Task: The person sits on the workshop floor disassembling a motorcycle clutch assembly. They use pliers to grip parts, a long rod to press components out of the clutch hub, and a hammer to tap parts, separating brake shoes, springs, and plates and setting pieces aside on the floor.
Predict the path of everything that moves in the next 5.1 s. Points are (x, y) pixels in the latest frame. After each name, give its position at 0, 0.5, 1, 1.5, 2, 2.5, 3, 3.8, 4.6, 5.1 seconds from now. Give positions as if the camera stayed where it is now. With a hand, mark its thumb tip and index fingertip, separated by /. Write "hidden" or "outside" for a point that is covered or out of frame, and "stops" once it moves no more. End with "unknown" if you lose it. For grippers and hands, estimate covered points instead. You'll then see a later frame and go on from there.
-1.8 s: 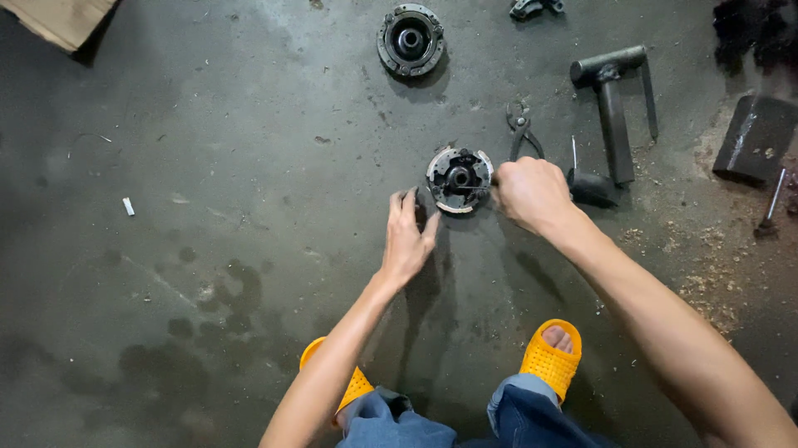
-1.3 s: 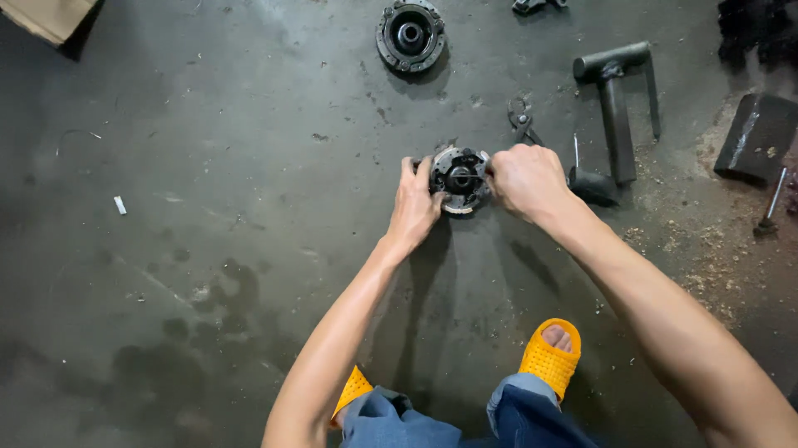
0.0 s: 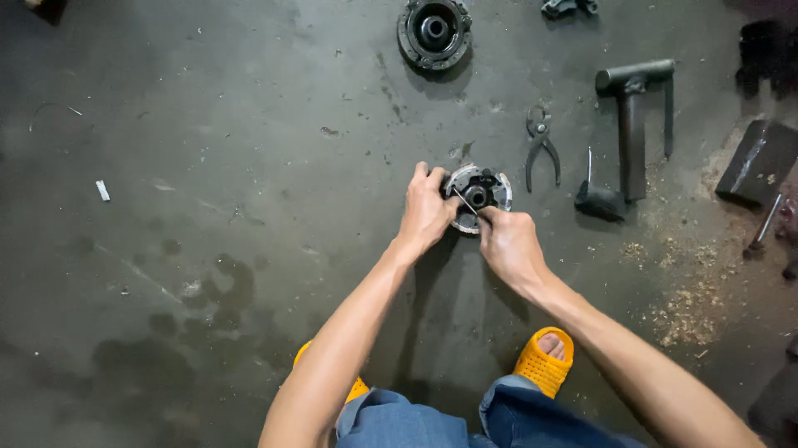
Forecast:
clutch assembly with pale shoes: (478, 199) (476, 222) (484, 198) (489, 188) (482, 191) (483, 191) (481, 190) (483, 195) (479, 196) (491, 191)
long thin metal rod: (471, 208) (514, 204) (551, 200) (547, 206) (527, 201) (525, 196) (506, 209) (478, 208) hidden hidden
left hand: (459, 202)/(449, 182) (453, 198)/(448, 189) (468, 236)/(494, 169) (477, 226)/(449, 192) (469, 202)/(455, 169) (472, 202)/(456, 170) (469, 198)/(454, 170) (466, 200)/(456, 179) (465, 192)/(451, 183) (481, 227)/(481, 160)
right hand: (486, 223)/(477, 222) (462, 189)/(468, 191) (578, 209)/(580, 202) (528, 192)/(527, 187) (513, 188)/(520, 190) (520, 190)/(523, 193) (503, 204)/(503, 200) (497, 215)/(485, 212) (504, 175)/(503, 174) (534, 157)/(571, 134)

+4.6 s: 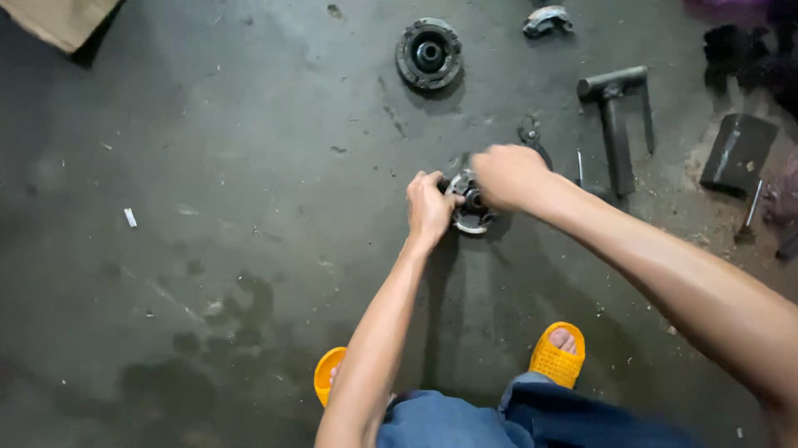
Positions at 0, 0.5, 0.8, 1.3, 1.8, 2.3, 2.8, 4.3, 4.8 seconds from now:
clutch assembly with pale shoes: (473, 203) (480, 196) (453, 187) (452, 188) (450, 190) (452, 188) (451, 187) stops
metal pliers: (531, 136) (535, 141) (527, 151) (535, 162) (506, 216) (497, 224) (500, 196) (509, 187) (515, 177)
left hand: (459, 199)/(445, 192) (477, 232)/(471, 167) (466, 214)/(434, 170) (466, 215)/(441, 156) (464, 222)/(442, 166) (464, 223)/(443, 167) (465, 217)/(441, 165) stops
right hand: (494, 180)/(493, 180) (521, 165)/(553, 141) (532, 169)/(543, 162) (533, 177)/(545, 169) (507, 210)/(511, 197) (488, 218)/(489, 217) (498, 192)/(493, 194) (533, 176)/(517, 188) (543, 164)/(523, 168)

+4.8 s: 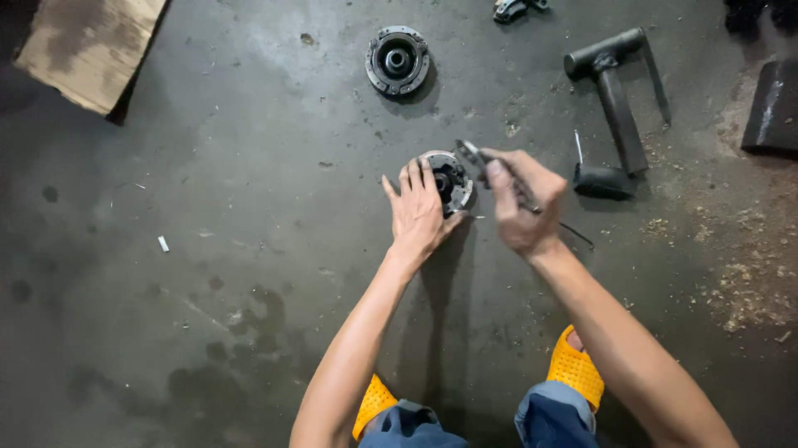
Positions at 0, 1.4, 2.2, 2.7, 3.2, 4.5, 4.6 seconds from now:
clutch assembly with pale shoes: (444, 182) (443, 12) stops
dark round clutch assembly: (398, 61) (413, 69) (441, 154) (438, 203) (458, 224) (459, 232) (458, 231)
metal pliers: (494, 171) (544, 116) (544, 92) stops
screwdriver with thick black handle: (600, 179) (600, 179) (595, 218) (535, 251) (498, 232) (485, 202) (475, 206)
left hand: (461, 219)/(424, 163) (432, 78)/(402, 21) (435, 198)/(410, 134) (450, 237)/(418, 178) (468, 252)/(436, 205) (457, 214)/(449, 208) (455, 212)/(448, 204)
right hand: (493, 157)/(477, 163) (543, 143)/(549, 104) (590, 241)/(603, 211) (521, 254)/(519, 229) (490, 224)/(484, 214) (497, 218)/(474, 211) (493, 219)/(475, 210)

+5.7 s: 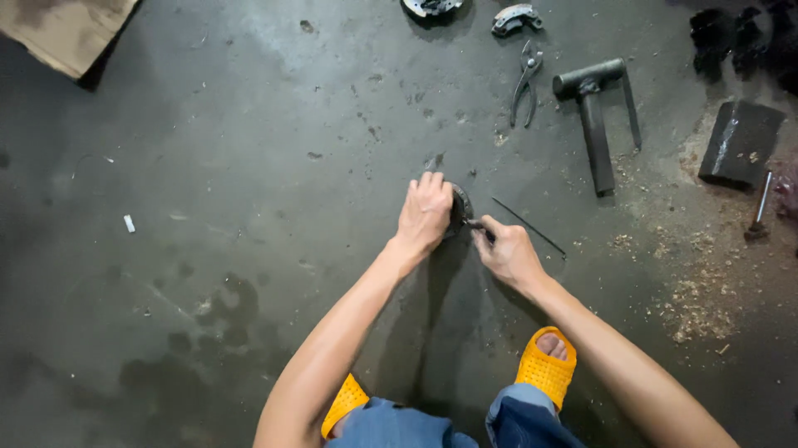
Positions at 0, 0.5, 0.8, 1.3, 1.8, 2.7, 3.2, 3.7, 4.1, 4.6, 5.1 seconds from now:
dark round clutch assembly: (449, 209) (445, 216) (449, 217) (434, 214) (433, 216) (429, 218) (438, 212) (441, 209) (432, 213) (426, 205) (425, 208)
screwdriver with thick black handle: (486, 230) (502, 228) (500, 227) (471, 219) (462, 215) (486, 238) (469, 245) (468, 244) (471, 247) (493, 224) (456, 209)
left hand: (443, 196)/(444, 197) (406, 188)/(410, 147) (454, 241)/(450, 178) (436, 250)/(410, 196) (435, 225)/(413, 196) (426, 199)/(415, 196) (426, 192)/(428, 193) (439, 193)/(435, 189) (383, 172)/(386, 158) (442, 223)/(402, 179) (423, 243)/(408, 185)
right hand: (479, 238)/(477, 232) (487, 230)/(486, 227) (490, 233)/(488, 210) (461, 211)/(456, 200) (452, 209)/(452, 201) (448, 195)/(460, 191) (457, 246)/(454, 240) (461, 246)/(456, 238) (460, 249)/(456, 246) (475, 222)/(471, 210) (448, 201)/(443, 193)

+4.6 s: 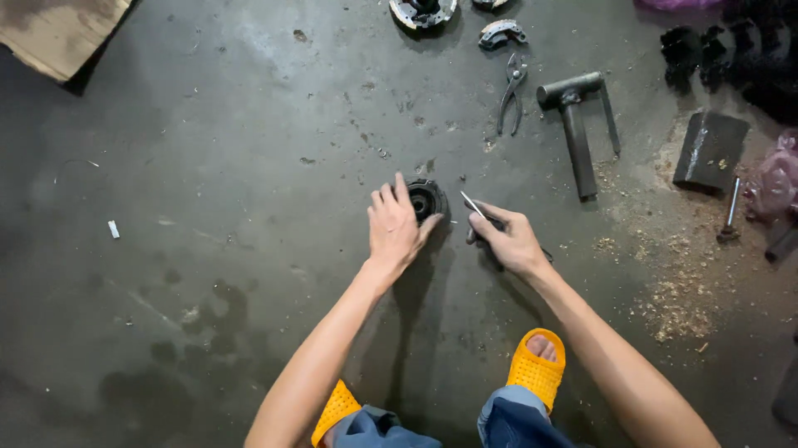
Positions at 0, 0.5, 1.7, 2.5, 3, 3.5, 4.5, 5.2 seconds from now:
dark round clutch assembly: (423, 203) (420, 206) (435, 215) (425, 211) (458, 211) (446, 204) (447, 216) (436, 221)
screwdriver with thick black handle: (490, 221) (451, 207) (473, 232) (513, 205) hidden hidden (556, 220) (556, 220)
steel hammer: (574, 122) (574, 122) (574, 122) (574, 122) hidden hidden (474, 218) (509, 153)
left hand: (438, 220)/(399, 176) (419, 240)/(404, 182) (425, 190)/(418, 188) (410, 188)/(410, 188) (407, 169)/(399, 175) (431, 188)/(432, 166) (463, 240)/(434, 179) (426, 203)/(409, 174)
right hand: (473, 220)/(468, 208) (445, 198)/(439, 190) (443, 194)/(457, 187) (510, 191)/(524, 172) unknown

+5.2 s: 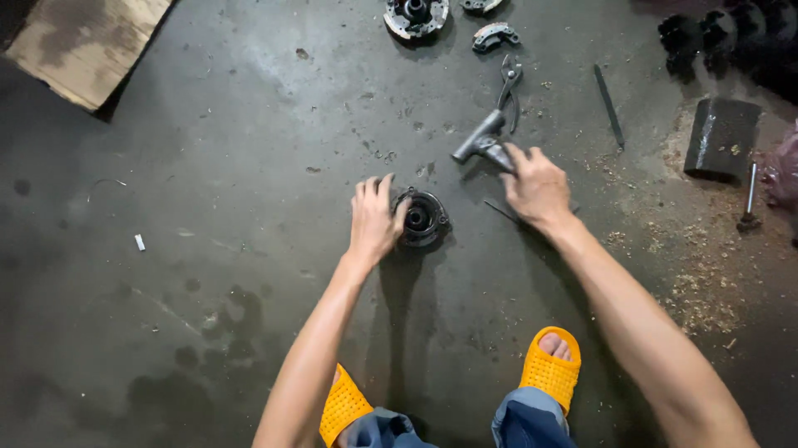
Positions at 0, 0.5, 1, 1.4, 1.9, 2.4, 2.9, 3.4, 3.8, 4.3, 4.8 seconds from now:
steel hammer: (494, 151) (569, 164) (564, 163) (560, 154) (424, 224) (446, 226) (453, 222) (471, 216) (451, 226) (492, 207) (499, 210)
thin ring plate with three tabs: (418, 214) (382, 180) (369, 144) (370, 172) stops
left hand: (410, 201)/(393, 173) (403, 195)/(402, 189) (383, 179)/(384, 178) (425, 241)/(388, 181) (443, 243)/(400, 183) (440, 242)/(402, 184) (440, 251)/(409, 189) (439, 253)/(413, 183) (447, 240)/(416, 174) (438, 204)/(425, 171) (393, 155)/(389, 148)
right hand: (505, 177)/(507, 147) (572, 191)/(584, 165) (565, 187)/(577, 166) (558, 176)/(567, 163) (445, 244)/(435, 213) (458, 239)/(452, 204) (457, 239)/(454, 204) (475, 235)/(476, 204) (459, 239)/(452, 211) (488, 227)/(491, 195) (496, 229)/(503, 201)

